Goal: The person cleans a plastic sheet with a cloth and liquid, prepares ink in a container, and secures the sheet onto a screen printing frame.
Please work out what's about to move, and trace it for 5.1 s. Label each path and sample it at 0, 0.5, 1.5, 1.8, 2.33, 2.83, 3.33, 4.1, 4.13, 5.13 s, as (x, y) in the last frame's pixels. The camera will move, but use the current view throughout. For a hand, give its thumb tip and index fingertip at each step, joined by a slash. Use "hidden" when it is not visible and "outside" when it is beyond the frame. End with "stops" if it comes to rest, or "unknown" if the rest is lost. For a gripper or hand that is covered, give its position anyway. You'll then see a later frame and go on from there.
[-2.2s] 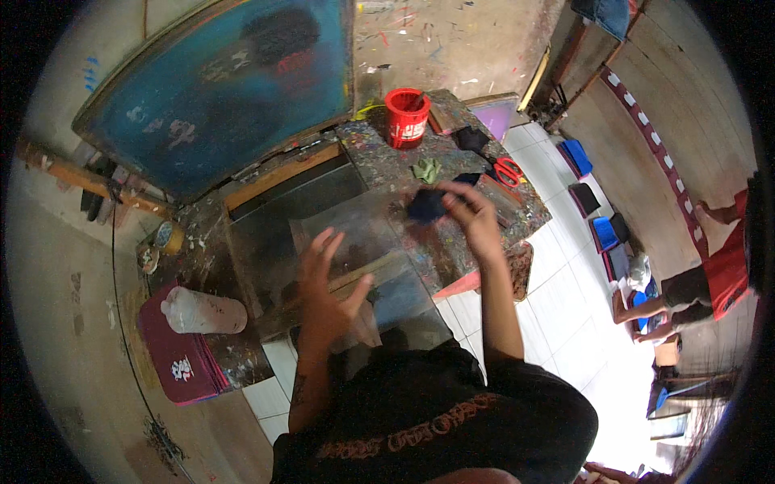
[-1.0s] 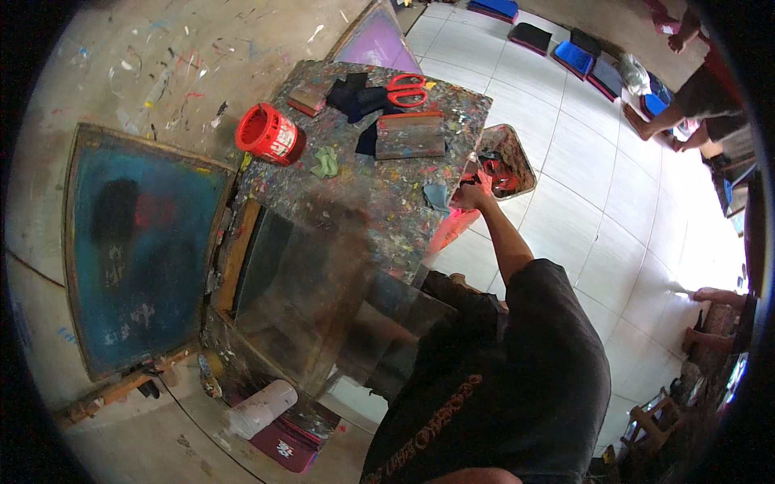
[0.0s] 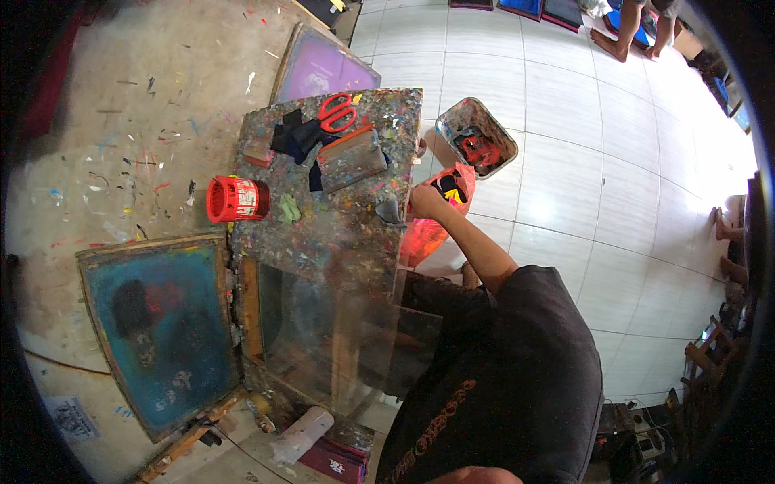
clear plastic sheet: (345, 321) (353, 296) (353, 296) (353, 296) (358, 293) (347, 299) (339, 299) stops
red cloth: (424, 218) (449, 188) (334, 312) (334, 306) (427, 377) (380, 361) (348, 352) (325, 343) (319, 333) (343, 352)
left hand: (383, 403)/(392, 403) (403, 422)/(411, 419) (374, 386)/(341, 378) (355, 384)/(333, 380) (334, 370)/(339, 372) (314, 388)/(323, 389) stops
right hand: (407, 216)/(409, 205) (455, 186)/(449, 177) (373, 337)/(349, 334) (376, 328)/(355, 327) (444, 377)/(427, 389) (403, 351)/(373, 348) (348, 345)/(334, 342) (327, 330)/(312, 324) (326, 325)/(310, 322) (337, 329)/(328, 336)

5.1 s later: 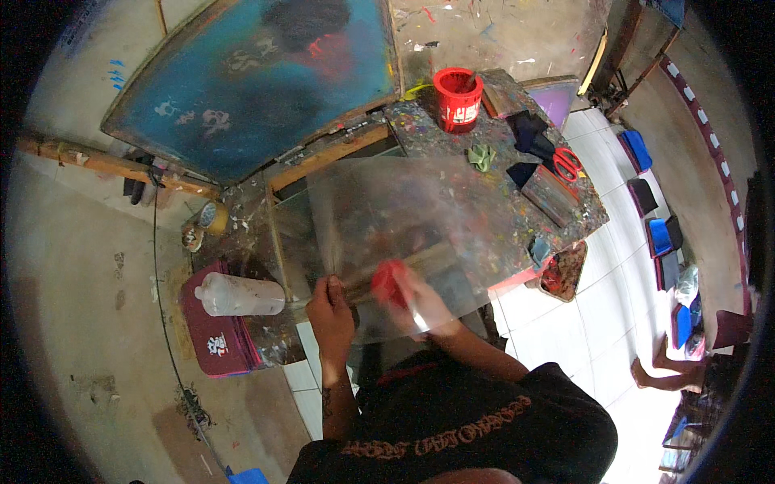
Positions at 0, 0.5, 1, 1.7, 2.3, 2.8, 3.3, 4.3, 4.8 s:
clear plastic sheet: (394, 240) (391, 242) (393, 247) (386, 248) (389, 247) (388, 251) (389, 253) (380, 272) (380, 272)
red cloth: (390, 282) (404, 303) (423, 305) (411, 330) (389, 263) (384, 307) (410, 258) (448, 345) (455, 294)
left hand: (335, 278)/(339, 287) (336, 283)/(342, 290) (334, 284)/(342, 292) (339, 288)/(343, 296) (351, 288)/(346, 292) (352, 289)/(344, 292) (351, 294)/(342, 295) (439, 350)/(439, 321) (366, 329)/(349, 319)
right hand: (413, 264)/(393, 258) (429, 291)/(413, 274) (434, 299)/(413, 287) (419, 330)/(407, 310) (394, 306)/(376, 292) (394, 306)/(373, 294) (413, 306)/(393, 290) (447, 339)/(433, 323) (457, 299)/(450, 284)

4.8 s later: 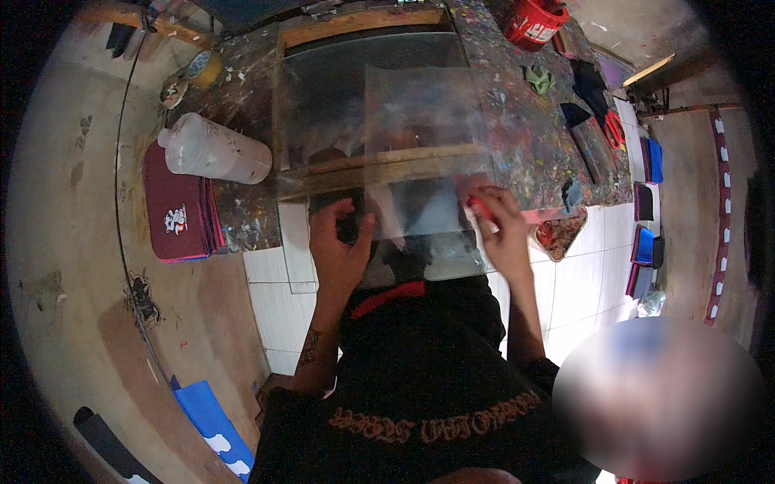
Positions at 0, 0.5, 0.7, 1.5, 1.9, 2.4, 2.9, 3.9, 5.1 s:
clear plastic sheet: (424, 148) (424, 148) (424, 148) (424, 148) (424, 148) (421, 148) (413, 147) (412, 158) (412, 158)
red cloth: (480, 207) (451, 270) (409, 286) (446, 241) (487, 201) (416, 195) (378, 120) (508, 194) (517, 234)
translucent plastic bottle: (216, 150) (216, 150) (216, 150) (216, 150) (216, 150) (216, 150) (216, 150) (216, 150) (640, 7)
left hand: (367, 220)/(348, 204) (377, 272)/(363, 264) (385, 306)/(378, 293) (439, 267)/(440, 239) (434, 269)/(430, 243) (364, 207)/(354, 212) (361, 205)/(352, 211) (533, 129)/(514, 42) unknown
right hand: (481, 213)/(477, 193) (447, 281)/(433, 269) (413, 298)/(407, 284) (465, 239)/(452, 220) (485, 193)/(494, 174) (419, 214)/(410, 195) (392, 130)/(383, 114) (512, 192)/(509, 181) (524, 218)/(524, 222)

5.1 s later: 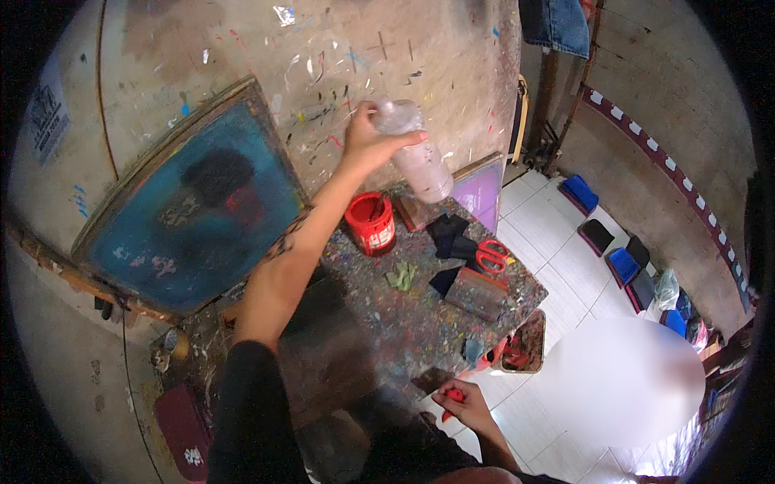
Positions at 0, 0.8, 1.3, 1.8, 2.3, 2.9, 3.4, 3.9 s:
clear plastic sheet: (357, 387) (357, 387) (357, 387) (357, 387) (350, 371) (348, 391) (342, 399) hidden
red cloth: (452, 401) (512, 376) (520, 306) (449, 223) stops
translucent plastic bottle: (415, 151) (378, 171) stops
blue screen printing frame: (188, 212) (188, 212) (188, 212) (188, 212) (200, 217) (262, 346) (309, 360) (310, 361)
left hand: (420, 137)/(378, 106) (388, 164)/(360, 143) (386, 168)/(358, 145) (193, 140)/(166, 123) (144, 187)/(122, 173) (253, 421)/(220, 399) (332, 448)/(315, 433) (335, 452)/(313, 430)
right hand: (435, 396)/(440, 397) (509, 368)/(508, 359) (520, 296)/(517, 290) (423, 262)/(437, 239) (348, 397)/(347, 376) (319, 453)/(312, 425) outside (385, 409)/(381, 401)

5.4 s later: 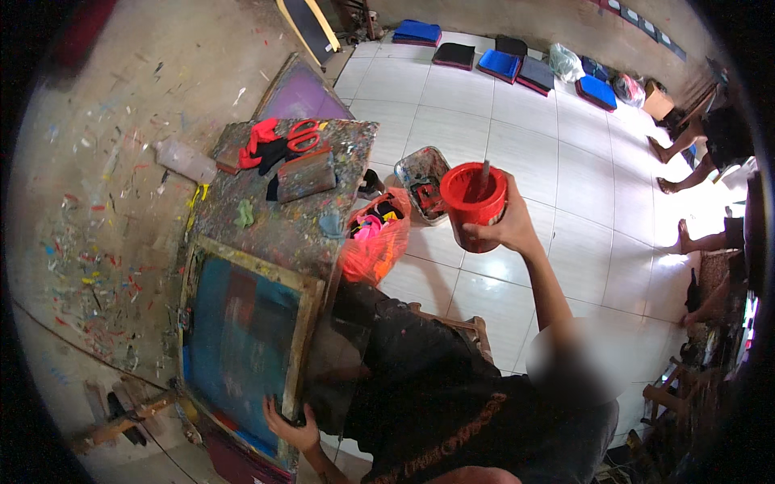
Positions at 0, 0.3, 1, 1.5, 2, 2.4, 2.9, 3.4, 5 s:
red ink container: (475, 206) (424, 165) (375, 152) (383, 154) hidden hidden hidden hidden hidden
small green rag: (245, 214) (245, 214) (245, 214) (245, 214) (245, 214) (245, 214) (254, 209) (262, 205) (225, 211)
left hand: (304, 403)/(271, 399) (295, 404)/(263, 401) (267, 361)/(232, 354) (288, 398)/(249, 392) (311, 409)/(269, 408) (312, 399)/(266, 399) (296, 345)/(244, 340) (317, 403)/(274, 403) (310, 417)/(273, 423)
right hand: (465, 225)/(484, 169) (413, 179)/(435, 147) (370, 166)/(386, 149) (389, 143)/(404, 137) (319, 200)/(306, 159) (307, 195)/(308, 163) (259, 211)/(261, 206) (262, 206)/(273, 201) (331, 211)/(342, 202)

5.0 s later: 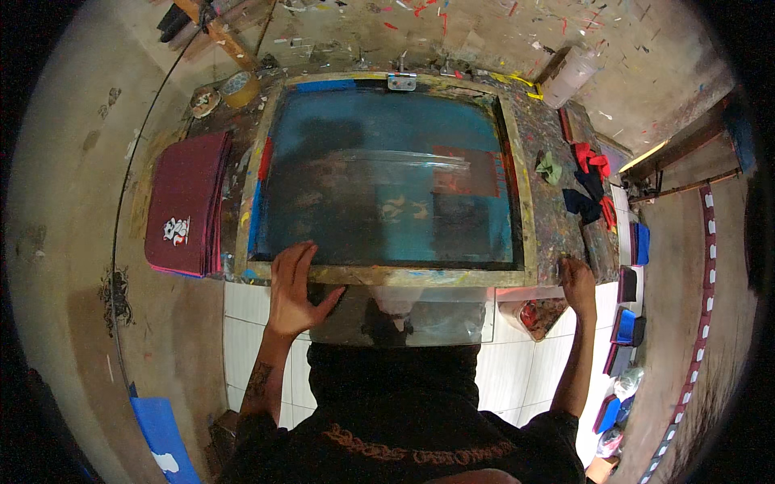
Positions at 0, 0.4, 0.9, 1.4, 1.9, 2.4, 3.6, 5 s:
blue screen printing frame: (387, 179) (385, 180) (388, 178) (386, 178) (387, 182) (401, 190) (389, 236) (397, 173)
left hand: (336, 288)/(314, 247) (336, 284)/(311, 248) (336, 288)/(312, 253) (335, 295)/(316, 264) (333, 304)/(314, 270) (327, 293)/(301, 259) (320, 270)/(288, 230) (273, 199)/(234, 161)
right hand: (564, 260)/(564, 263) (533, 242)/(533, 213) (529, 217)/(530, 189) (531, 217)/(532, 189) (533, 218)/(532, 191) (533, 235)/(533, 209) (546, 244)/(552, 213) (545, 235)/(552, 215)

